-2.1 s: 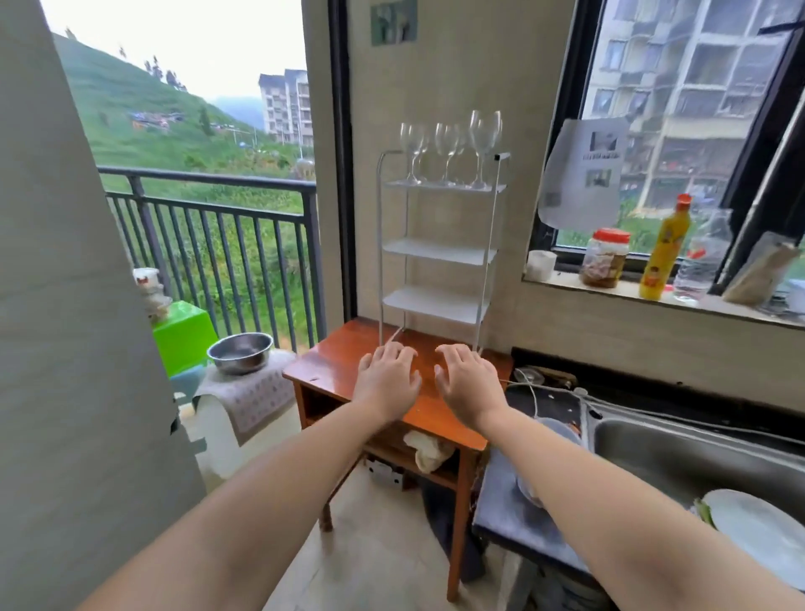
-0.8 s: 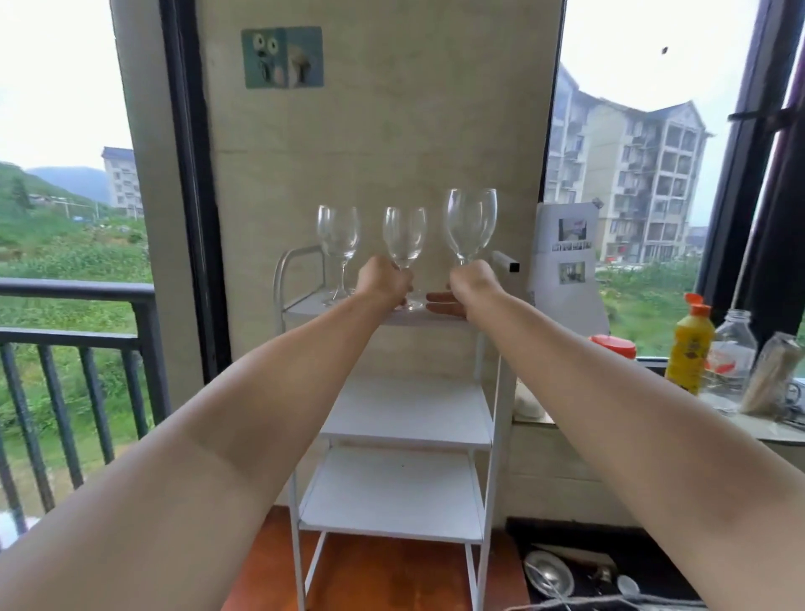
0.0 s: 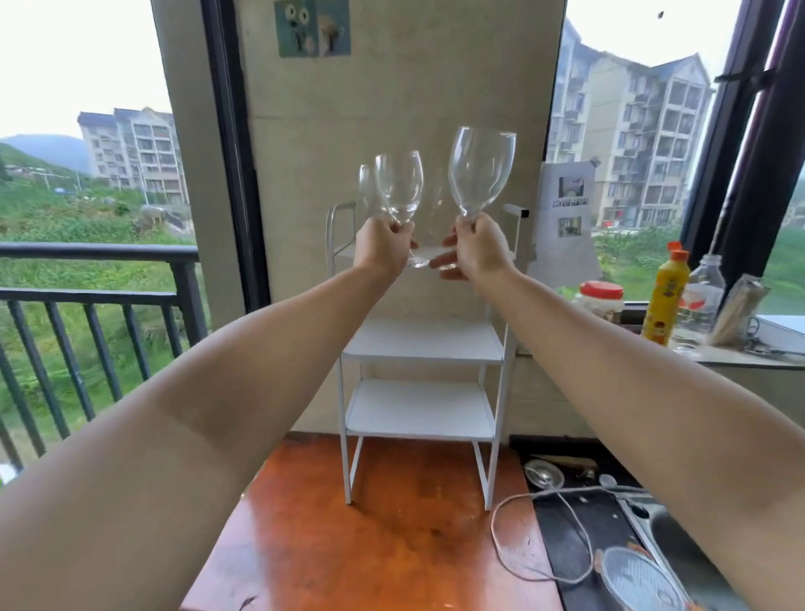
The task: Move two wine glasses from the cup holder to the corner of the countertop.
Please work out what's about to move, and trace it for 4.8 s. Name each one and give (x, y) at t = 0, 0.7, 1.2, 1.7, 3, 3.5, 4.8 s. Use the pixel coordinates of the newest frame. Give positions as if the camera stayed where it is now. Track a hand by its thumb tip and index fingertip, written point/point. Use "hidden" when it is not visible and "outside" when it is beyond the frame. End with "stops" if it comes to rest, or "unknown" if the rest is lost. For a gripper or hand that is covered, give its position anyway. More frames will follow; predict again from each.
small clear wine glass: (401, 202) (562, 601) outside hidden hidden hidden hidden
large clear wine glass: (477, 189) outside hidden hidden hidden hidden hidden
left hand: (405, 224)/(410, 244) (542, 584)/(544, 599) outside unknown
right hand: (462, 216)/(452, 226) (662, 605)/outside unknown

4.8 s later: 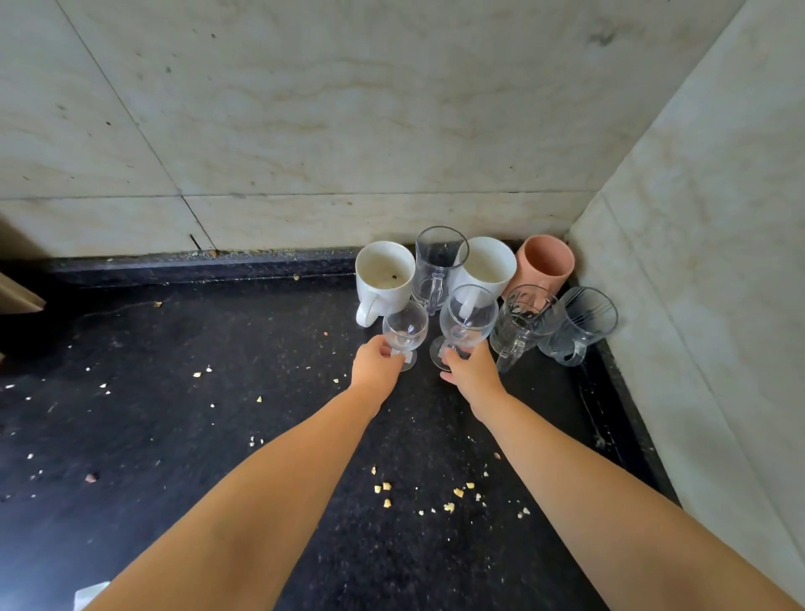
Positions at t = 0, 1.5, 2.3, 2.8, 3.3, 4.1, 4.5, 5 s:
left hand: (400, 352)/(398, 343) outside unknown
right hand: (444, 348)/(457, 331) outside unknown

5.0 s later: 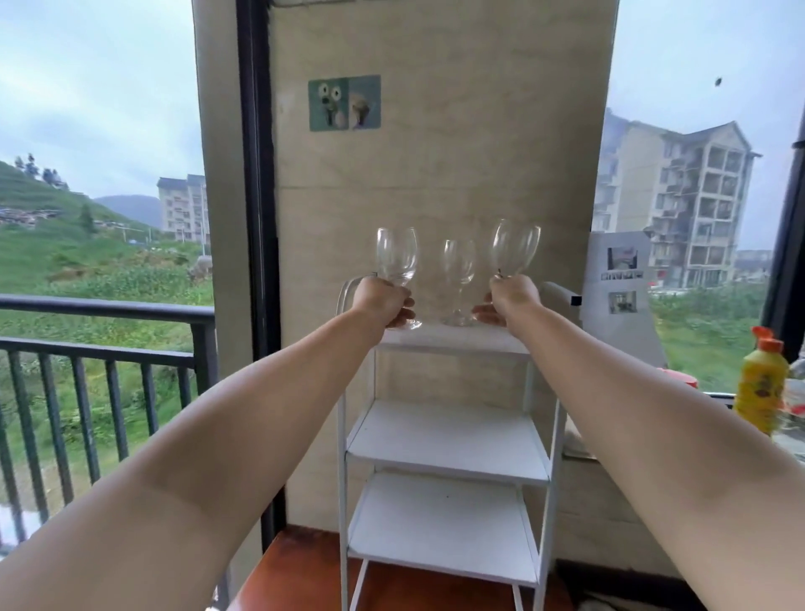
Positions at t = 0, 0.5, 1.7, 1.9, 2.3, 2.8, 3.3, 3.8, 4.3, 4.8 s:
small clear wine glass: (398, 271) (396, 352) hidden hidden hidden hidden hidden hidden hidden hidden
medium clear wine glass: (511, 262) (541, 326) hidden hidden hidden hidden hidden hidden hidden hidden
left hand: (403, 295)/(406, 295) (407, 380)/(412, 394) unknown
right hand: (495, 282)/(490, 287) (514, 348)/(497, 372) unknown

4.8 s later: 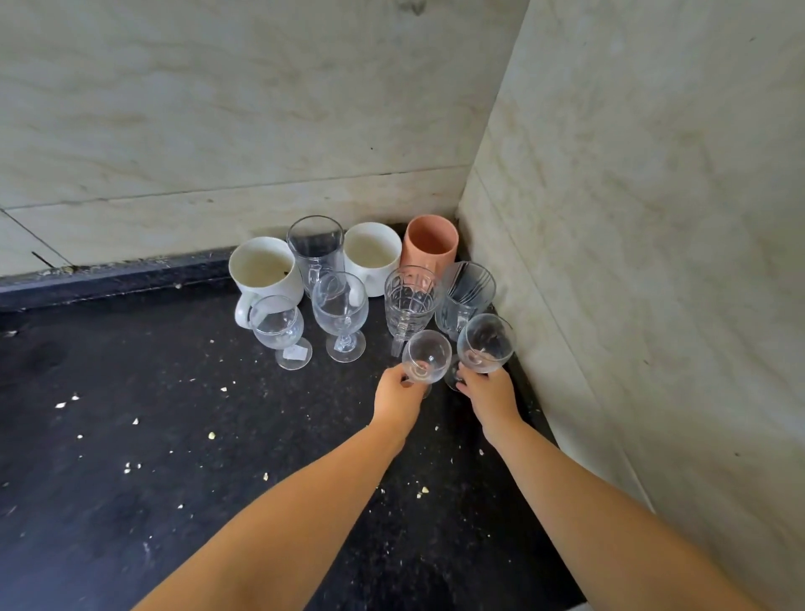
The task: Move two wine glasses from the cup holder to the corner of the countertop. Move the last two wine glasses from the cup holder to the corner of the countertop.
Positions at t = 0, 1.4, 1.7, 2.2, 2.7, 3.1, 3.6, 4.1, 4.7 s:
small clear wine glass: (425, 360) (421, 343) stops
left hand: (429, 378)/(429, 381) outside outside unknown
right hand: (457, 364)/(454, 355) outside outside unknown

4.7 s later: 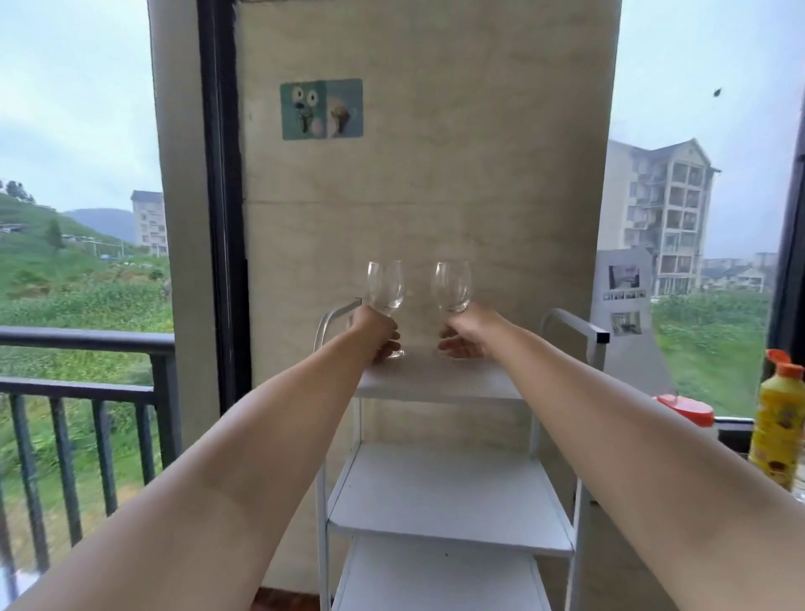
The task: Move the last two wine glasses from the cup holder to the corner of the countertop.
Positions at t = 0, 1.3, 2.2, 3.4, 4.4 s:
small clear wine glass: (386, 299) outside hidden hidden hidden
small clear wine glass: (452, 299) outside hidden hidden hidden
left hand: (386, 330)/(391, 334) outside unknown
right hand: (440, 314)/(442, 324) outside unknown

